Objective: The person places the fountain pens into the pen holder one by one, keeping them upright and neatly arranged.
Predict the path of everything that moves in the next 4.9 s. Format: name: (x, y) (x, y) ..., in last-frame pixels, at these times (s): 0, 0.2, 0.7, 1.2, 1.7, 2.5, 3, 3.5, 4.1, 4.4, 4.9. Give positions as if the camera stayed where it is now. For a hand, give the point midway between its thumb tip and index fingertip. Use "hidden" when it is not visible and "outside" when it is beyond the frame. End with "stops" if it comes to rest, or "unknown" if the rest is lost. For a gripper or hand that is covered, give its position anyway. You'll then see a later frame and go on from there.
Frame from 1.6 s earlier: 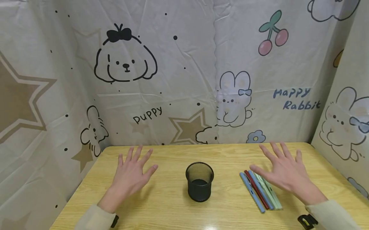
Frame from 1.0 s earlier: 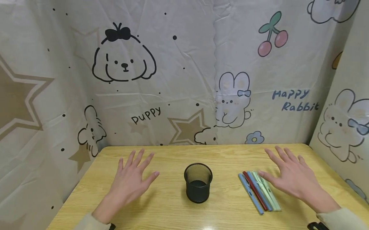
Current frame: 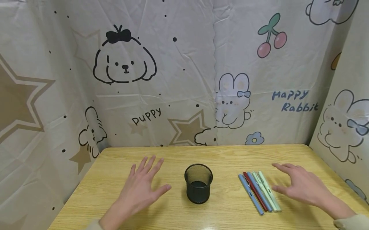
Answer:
left hand: (167, 170) (171, 172) (184, 176) (192, 178) (193, 177) (195, 178) stops
right hand: (269, 174) (270, 176) (270, 183) (267, 186) (265, 186) (267, 186) stops

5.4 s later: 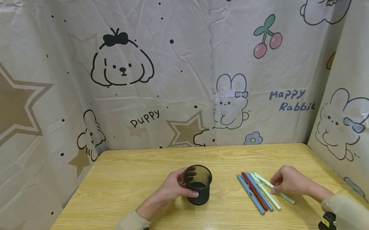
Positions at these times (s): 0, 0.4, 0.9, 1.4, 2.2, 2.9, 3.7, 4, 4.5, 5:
light green fountain pen: (274, 188) (275, 188) (276, 188) (277, 184) (263, 176) (250, 172) (239, 169) (234, 167) (226, 163) (219, 161)
right hand: (267, 187) (269, 187) (269, 185) (270, 180) (258, 174) (245, 170) (234, 165) (230, 164) (223, 162) (215, 161)

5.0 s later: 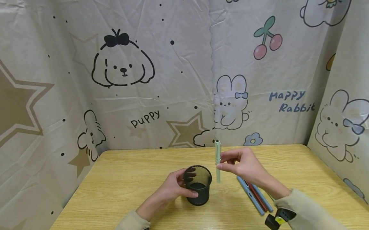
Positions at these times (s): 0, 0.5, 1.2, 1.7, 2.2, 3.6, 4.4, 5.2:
light green fountain pen: (219, 162) (211, 161) (202, 163) (198, 167) (197, 169) (195, 172) (195, 180) (195, 180)
right hand: (215, 161) (208, 161) (199, 163) (197, 167) (195, 169) (193, 172) (232, 164) (256, 171)

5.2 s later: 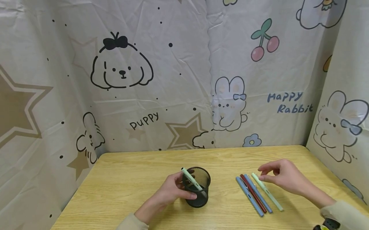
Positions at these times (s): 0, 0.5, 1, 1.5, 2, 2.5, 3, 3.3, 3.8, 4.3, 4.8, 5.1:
right hand: (255, 172) (260, 177) (263, 181) (263, 186) (263, 189) (263, 191) (264, 191) (264, 190) (264, 190) (262, 189) stops

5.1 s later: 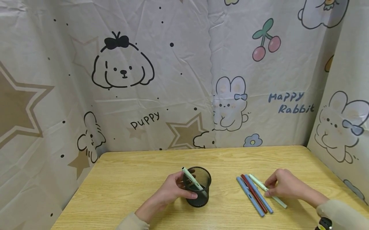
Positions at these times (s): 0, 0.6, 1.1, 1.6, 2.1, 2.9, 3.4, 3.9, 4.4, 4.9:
light green fountain pen: (268, 191) (268, 191) (268, 190) (270, 189) (271, 188) (268, 185) (266, 184) (264, 182) (262, 180) (259, 180)
right hand: (262, 189) (261, 188) (263, 188) (263, 186) (264, 185) (262, 183) (260, 182) (258, 181) (256, 178) (253, 178)

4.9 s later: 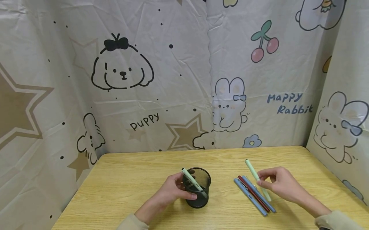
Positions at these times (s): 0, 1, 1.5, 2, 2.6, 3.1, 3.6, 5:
light green fountain pen: (258, 180) (249, 177) (243, 176) (238, 174) (230, 172) (220, 166) (213, 162) (201, 168)
right hand: (253, 178) (245, 174) (239, 173) (234, 173) (227, 170) (217, 165) (210, 163) (198, 167)

